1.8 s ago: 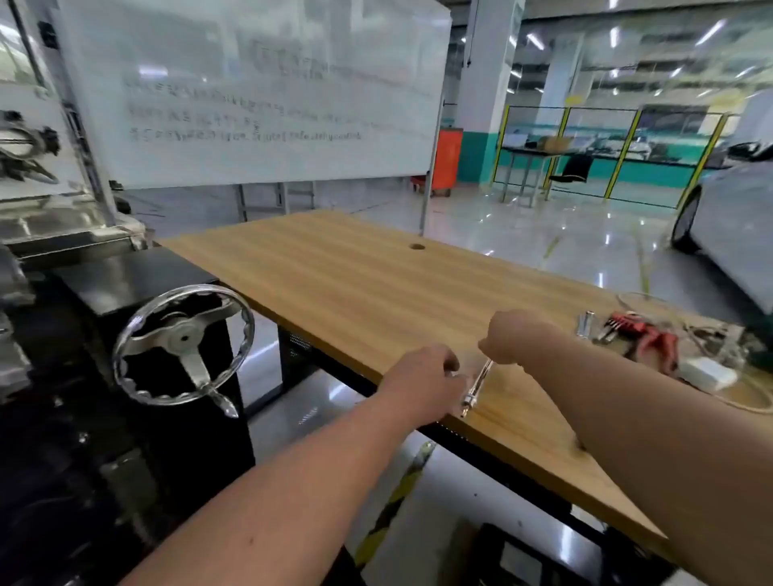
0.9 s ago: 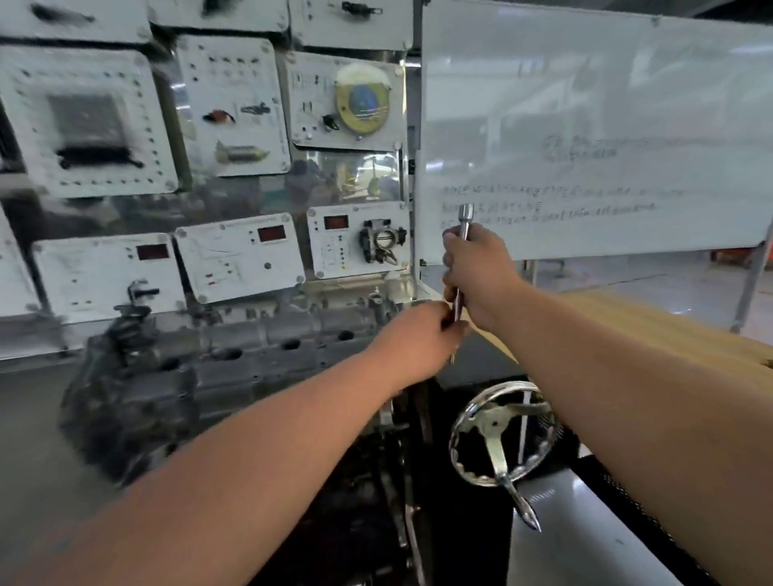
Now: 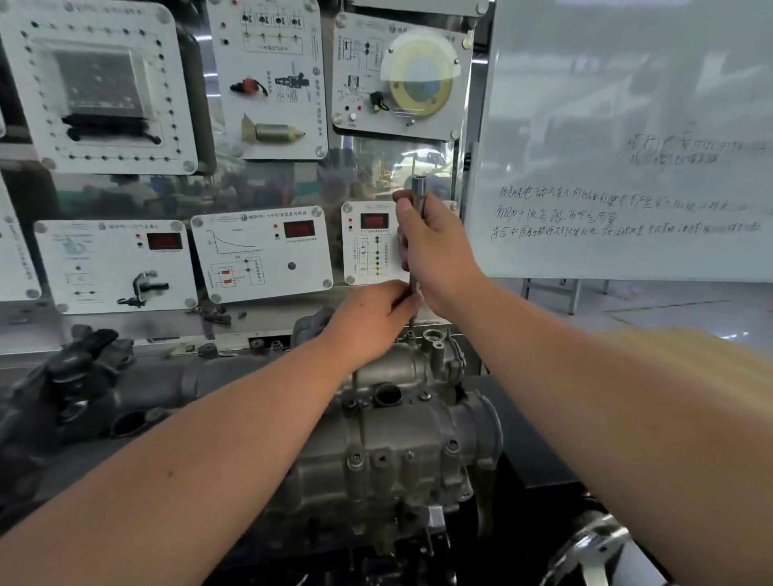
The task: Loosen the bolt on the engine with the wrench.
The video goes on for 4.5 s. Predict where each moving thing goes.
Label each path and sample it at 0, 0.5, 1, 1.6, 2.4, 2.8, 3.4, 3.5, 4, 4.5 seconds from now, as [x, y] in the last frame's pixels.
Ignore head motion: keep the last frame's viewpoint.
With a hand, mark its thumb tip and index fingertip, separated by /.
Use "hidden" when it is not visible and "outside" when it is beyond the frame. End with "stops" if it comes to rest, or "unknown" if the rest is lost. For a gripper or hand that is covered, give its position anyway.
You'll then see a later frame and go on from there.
left hand: [417, 293]/[407, 315] [417, 297]/[404, 318] [418, 295]/[407, 315] [418, 292]/[413, 314] [418, 300]/[412, 316] [411, 304]/[419, 303] [410, 297]/[414, 310] [410, 301]/[417, 313] [407, 306]/[418, 303] [409, 308]/[419, 311]
right hand: [402, 205]/[401, 225] [407, 214]/[402, 236] [407, 213]/[396, 227] [411, 212]/[409, 237] [404, 225]/[386, 229] [411, 250]/[407, 261] [412, 258]/[410, 267] [415, 259]/[412, 256] [413, 258]/[419, 242] [415, 262]/[421, 249]

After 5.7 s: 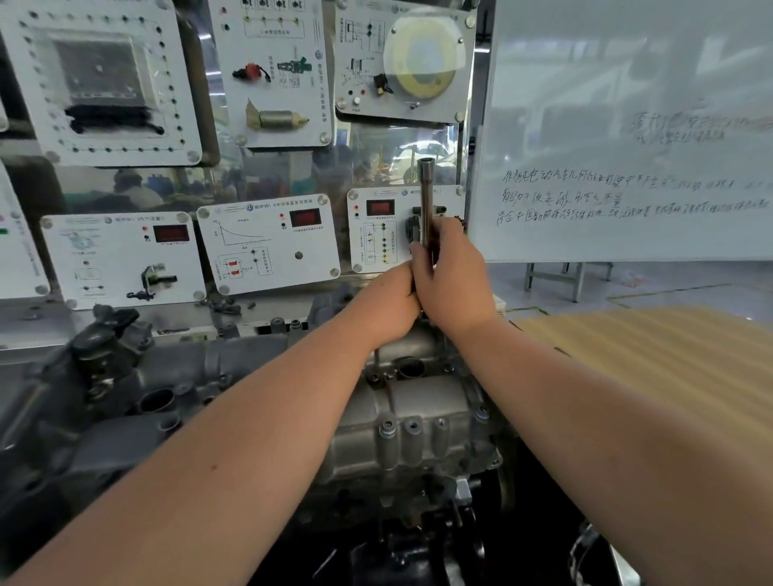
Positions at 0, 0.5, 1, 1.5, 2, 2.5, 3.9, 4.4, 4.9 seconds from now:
left hand: [418, 287]/[436, 286] [422, 281]/[432, 292] [430, 276]/[442, 270] [430, 277]/[440, 274] [427, 278]/[441, 270] [425, 277]/[440, 273] [428, 271]/[439, 274] [430, 268]/[440, 264] [427, 272]/[440, 266]
right hand: [415, 242]/[423, 231] [426, 242]/[424, 246] [426, 237]/[427, 250] [422, 237]/[429, 250] [415, 237]/[426, 219] [418, 237]/[431, 215] [428, 237]/[429, 244] [426, 234]/[427, 246] [425, 234]/[427, 231]

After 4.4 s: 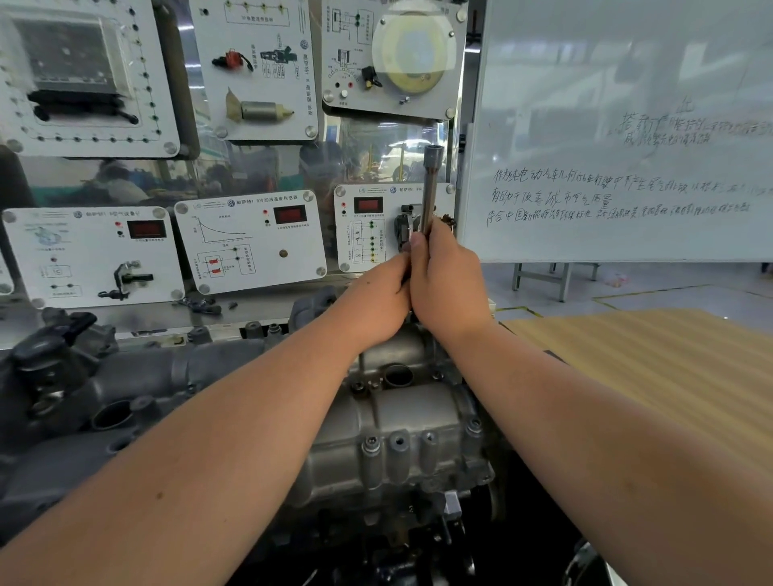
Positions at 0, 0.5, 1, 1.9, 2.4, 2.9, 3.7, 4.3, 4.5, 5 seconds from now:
right hand: [415, 232]/[415, 245] [414, 232]/[415, 229] [410, 232]/[417, 252] [402, 233]/[414, 221] [407, 229]/[421, 224] [409, 229]/[422, 215] [415, 229]/[421, 247] [419, 229]/[419, 224] [409, 229]/[424, 206] [412, 227]/[429, 201]

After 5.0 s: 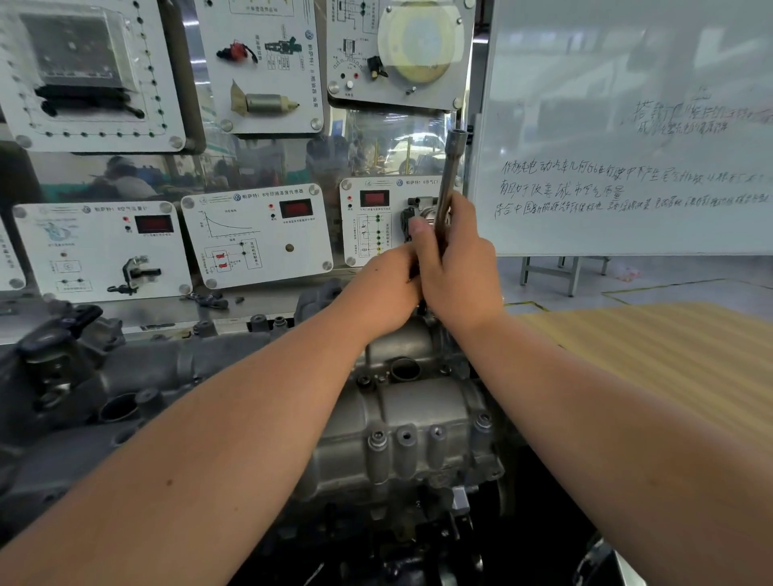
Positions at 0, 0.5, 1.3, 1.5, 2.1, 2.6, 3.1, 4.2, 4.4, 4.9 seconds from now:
right hand: [419, 217]/[437, 191] [423, 218]/[440, 194] [424, 222]/[425, 242] [425, 219]/[436, 195] [412, 222]/[419, 217] [415, 219]/[424, 212] [417, 217]/[426, 215] [416, 222]/[425, 232] [427, 222]/[427, 236] [426, 220]/[429, 242]

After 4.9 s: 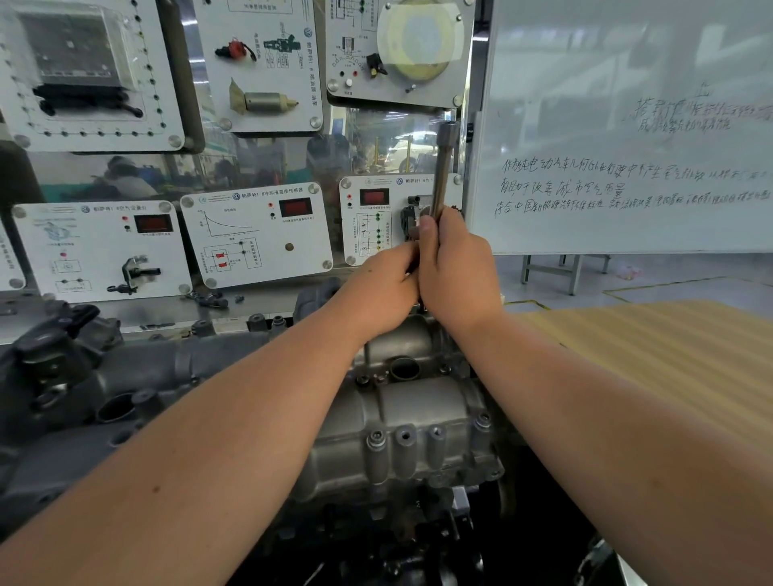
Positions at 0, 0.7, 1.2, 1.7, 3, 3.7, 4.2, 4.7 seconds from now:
right hand: [425, 218]/[428, 240] [423, 213]/[430, 198] [420, 217]/[422, 212] [420, 219]/[421, 217] [419, 217]/[423, 212] [428, 217]/[425, 226] [429, 215]/[428, 229] [422, 215]/[425, 234]

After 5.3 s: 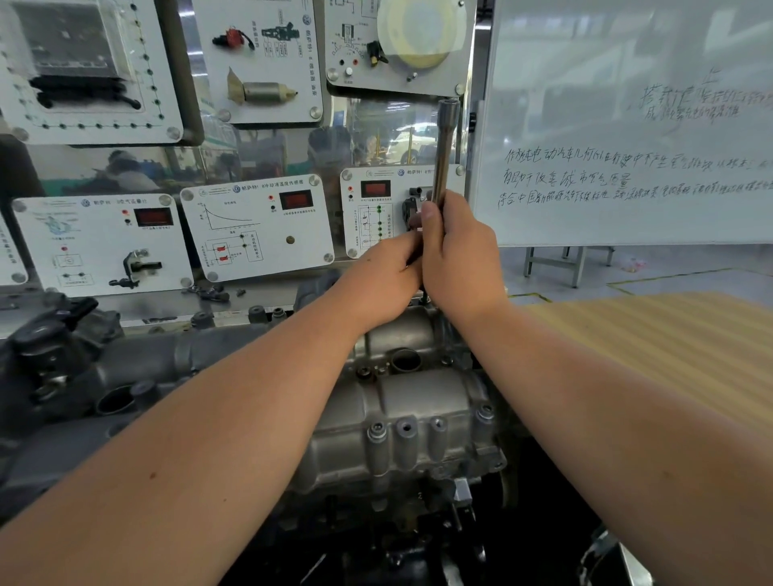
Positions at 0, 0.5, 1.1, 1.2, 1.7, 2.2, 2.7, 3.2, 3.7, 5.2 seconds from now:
left hand: [432, 249]/[447, 256] [432, 250]/[446, 242] [433, 248]/[447, 248] [429, 250]/[444, 245] [430, 250]/[447, 251] [430, 250]/[442, 251] [432, 251]/[446, 250] [432, 247]/[442, 246] [430, 249]/[443, 248] [429, 252]/[443, 240]
right hand: [429, 204]/[426, 220] [429, 202]/[427, 220] [431, 202]/[426, 217] [423, 203]/[428, 194] [428, 201]/[432, 192] [430, 201]/[429, 195] [431, 201]/[427, 213] [436, 200]/[430, 213] [432, 202]/[429, 221] [422, 204]/[424, 213]

